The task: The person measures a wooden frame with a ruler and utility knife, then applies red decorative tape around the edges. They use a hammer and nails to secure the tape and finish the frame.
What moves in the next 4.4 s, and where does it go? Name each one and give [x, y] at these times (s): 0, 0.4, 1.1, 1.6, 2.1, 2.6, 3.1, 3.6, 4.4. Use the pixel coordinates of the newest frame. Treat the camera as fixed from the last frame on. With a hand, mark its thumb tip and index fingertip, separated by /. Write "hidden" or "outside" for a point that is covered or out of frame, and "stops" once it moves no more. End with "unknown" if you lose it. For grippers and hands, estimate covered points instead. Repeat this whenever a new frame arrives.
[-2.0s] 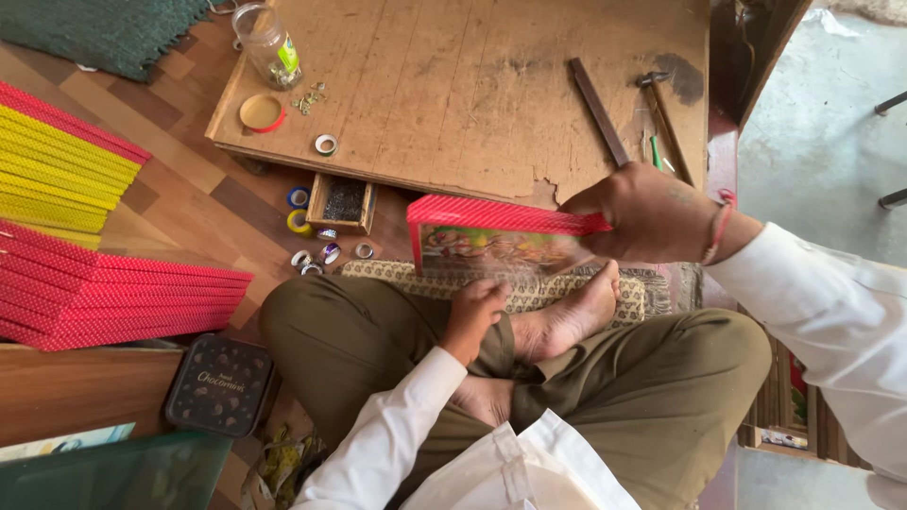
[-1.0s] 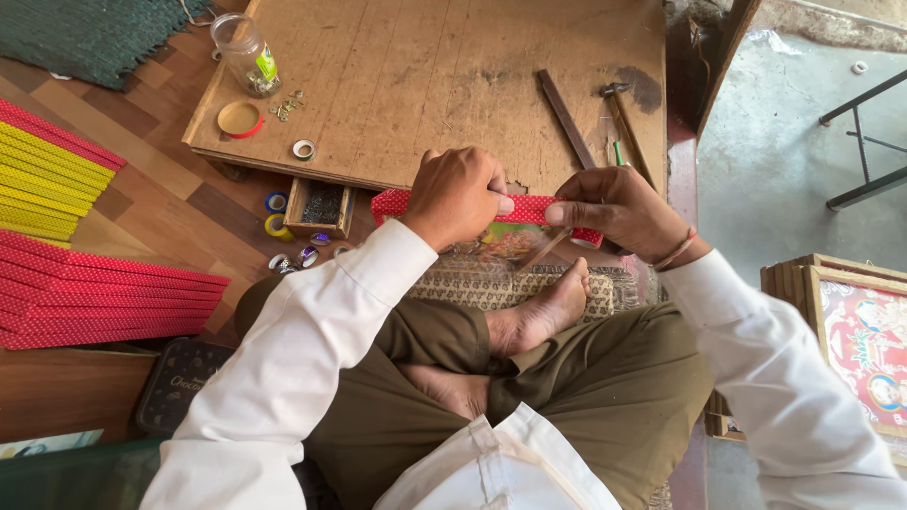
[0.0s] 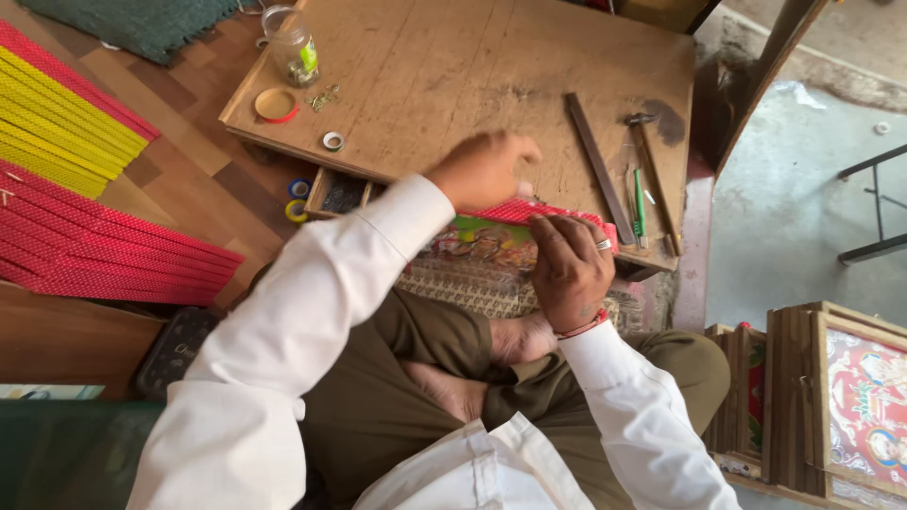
framed deity picture: [489, 238] [480, 235] [475, 237] [502, 238] [501, 246] [497, 247] [475, 253] [481, 252] [487, 247]
red polka-dot tape roll: [609, 237] [605, 231] [603, 232] [613, 232] [619, 243] [619, 242] [589, 248] [595, 251] [605, 241]
thin metal blade: hidden hidden [630, 200] [630, 200] [630, 200] [630, 200] hidden hidden [659, 130]
green utility knife: [639, 203] [639, 203] [639, 203] [639, 203] [639, 203] [639, 203] [634, 191] [664, 181] [633, 201]
left hand: [533, 192]/[528, 170] [498, 196]/[482, 188] [436, 184]/[429, 186] [435, 180]/[431, 186] [430, 186]/[427, 189] [418, 184]/[420, 195] [380, 215]/[388, 216] [382, 223]/[389, 225] [400, 223]/[407, 229]
right hand: [545, 230]/[537, 212] [525, 224]/[518, 204] [508, 221]/[500, 201] [461, 246]/[465, 204] [554, 240]/[548, 217] [650, 237]/[659, 235] [616, 231]/[622, 229] [619, 217]/[631, 222] [645, 181]/[641, 183]

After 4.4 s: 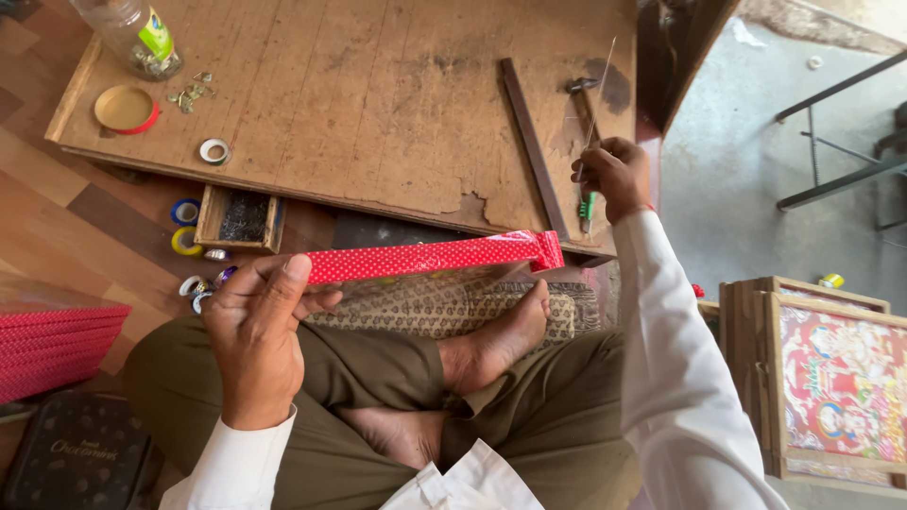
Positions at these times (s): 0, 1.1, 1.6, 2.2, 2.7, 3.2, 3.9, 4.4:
framed deity picture: [411, 272] [429, 300] [441, 317] [432, 342] [436, 302] [424, 287] [402, 279] [385, 281]
red polka-dot tape roll: [547, 251] [559, 295] [561, 314] [567, 338] [564, 297] [555, 280] [549, 282] [535, 281]
thin metal blade: [599, 92] [448, 276] [443, 249] [440, 266] [582, 178] hidden hidden hidden
left hand: [293, 262]/[306, 265] [335, 294]/[347, 290] [350, 314]/[356, 311] [364, 343]/[369, 333] [338, 305]/[340, 292] [326, 286]/[328, 289] [343, 262]/[343, 278] [339, 246]/[336, 260]
right hand: [588, 150]/[583, 151] [488, 339]/[485, 318] [476, 352]/[469, 345] [456, 353]/[464, 339] [595, 180]/[596, 172] [593, 143]/[593, 147] [397, 258]/[423, 263] [375, 290]/[361, 274]

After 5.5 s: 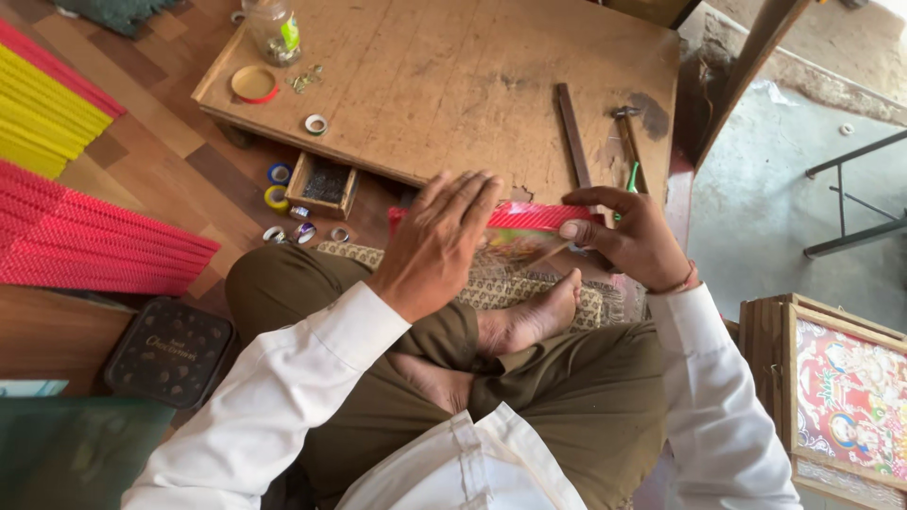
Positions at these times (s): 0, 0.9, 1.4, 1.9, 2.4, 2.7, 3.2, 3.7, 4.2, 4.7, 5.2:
framed deity picture: [503, 237] [509, 247] [501, 242] [476, 232] [471, 230] [488, 233] [491, 226] [489, 227] [480, 237] [486, 236] [488, 242]
red polka-dot tape roll: hidden hidden hidden hidden hidden hidden [595, 219] [592, 228] [596, 240] [596, 244] hidden
left hand: [486, 227]/[496, 178] [529, 202]/[514, 204] [489, 226]/[485, 210] [433, 208]/[431, 194] [424, 185]/[409, 170] [481, 198]/[482, 191] [490, 218]/[502, 185] [479, 223]/[500, 191] [502, 210]/[481, 214] [486, 189]/[483, 185] [461, 209]/[467, 214]
right hand: [564, 228]/[566, 206] [568, 226]/[574, 198] [537, 233]/[525, 212] [564, 212]/[558, 198] [576, 206]/[567, 186] [523, 234]/[536, 229] [450, 287]/[470, 273] [447, 293]/[468, 281] [499, 240]/[520, 208] [501, 249]/[497, 222] [540, 233]/[539, 215]

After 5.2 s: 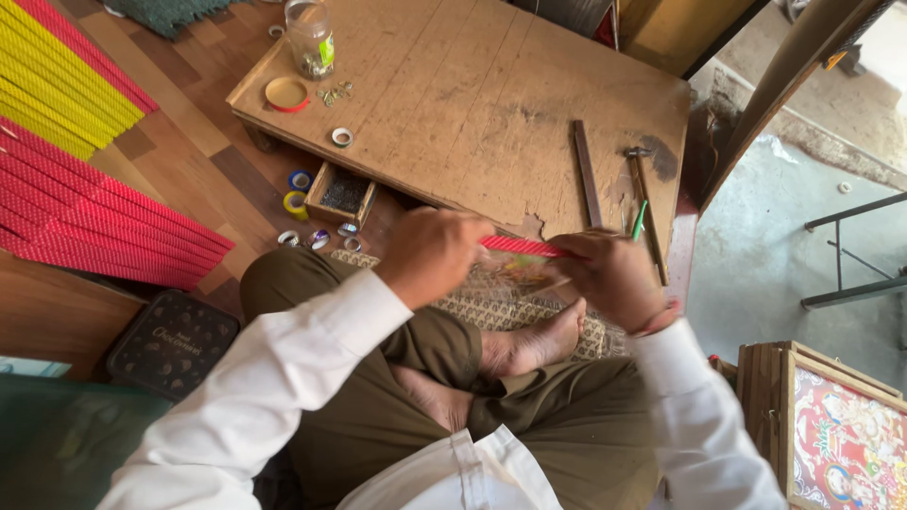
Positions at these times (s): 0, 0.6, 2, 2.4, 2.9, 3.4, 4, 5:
framed deity picture: [503, 265] [502, 256] [481, 210] [479, 211] [485, 213] [487, 217] stops
red polka-dot tape roll: hidden hidden [533, 297] [491, 294] [362, 246] [368, 247] [371, 238] [374, 236]
left hand: [481, 231]/[485, 236] [435, 282]/[430, 263] [524, 328]/[531, 308] [497, 311]/[492, 300] [393, 255]/[364, 252] [391, 253]/[384, 244] [393, 243]/[386, 238] [396, 242]/[392, 240]
right hand: [554, 261]/[554, 244] [605, 244]/[602, 229] [549, 272]/[541, 275] [541, 275]/[536, 276] [549, 278]/[545, 277] [548, 305]/[559, 289] [550, 296]/[554, 292] [558, 289]/[563, 284]

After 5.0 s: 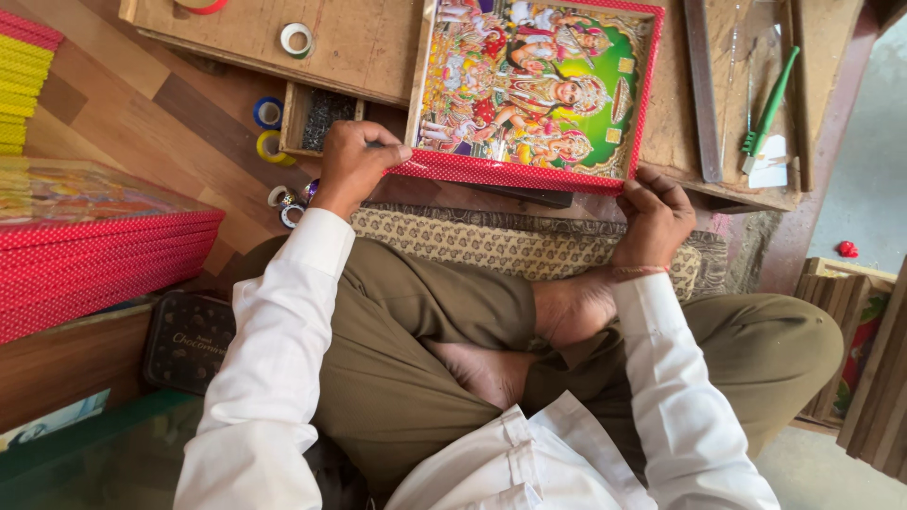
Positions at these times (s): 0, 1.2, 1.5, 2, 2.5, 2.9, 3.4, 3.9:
framed deity picture: [533, 89] [547, 88] [570, 83] [498, 201] [507, 227] [523, 216] [535, 221] [539, 224]
red polka-dot tape roll: [376, 149] [407, 171] [492, 239] hidden hidden hidden [695, 250] [712, 245]
left hand: [406, 151]/[401, 149] [427, 153]/[428, 156] [440, 171]/[413, 141] [507, 220]/[515, 210] [545, 249]/[549, 203] [553, 214]/[532, 213] [551, 207]/[529, 212] [555, 195]/[532, 204]
right hand: [635, 179]/[643, 170] [511, 135]/[513, 126] [556, 178]/[557, 156] [616, 219]/[594, 204] [592, 234]/[584, 219] [591, 248]/[591, 208] [664, 211]/[664, 214] [589, 279]/[602, 236]

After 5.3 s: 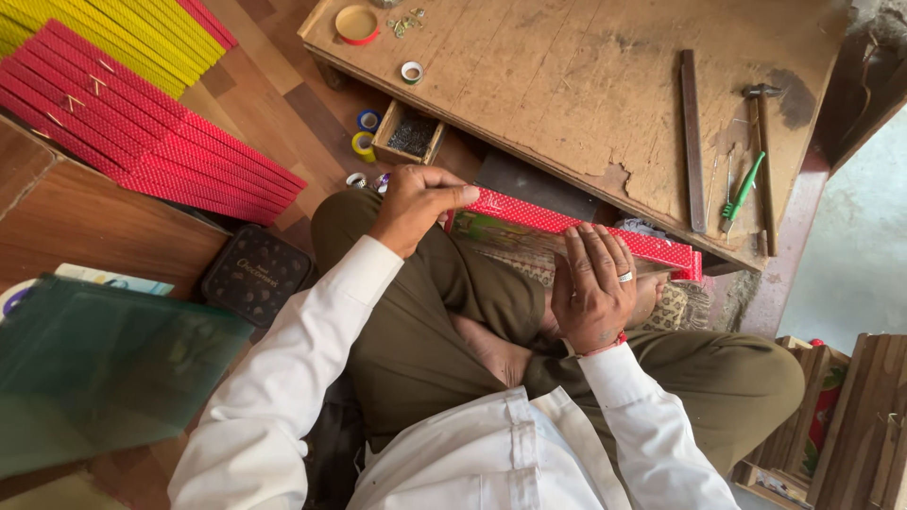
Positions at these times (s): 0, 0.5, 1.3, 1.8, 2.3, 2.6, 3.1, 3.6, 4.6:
framed deity picture: [546, 244] [552, 249] [538, 240] [566, 241] [544, 247] [544, 248] [568, 249] [550, 240] [571, 151]
red polka-dot tape roll: [689, 265] [688, 269] [689, 269] [704, 268] [675, 275] [669, 278] [671, 276] [703, 270] [596, 264]
left hand: [472, 192]/[468, 198] [472, 187]/[467, 198] [464, 188]/[468, 183] [578, 253]/[609, 227] [670, 283]/[664, 270] [667, 279]/[658, 273] [531, 239]/[526, 220] [464, 212]/[461, 193] [503, 184]/[508, 190]
right hand: [564, 254]/[571, 228] [534, 252]/[532, 229] [515, 236]/[520, 217] [682, 268]/[720, 251] [693, 269]/[685, 258] [685, 272]/[674, 257] [689, 257]/[695, 242] [598, 256]/[611, 226] [622, 236]/[605, 236]

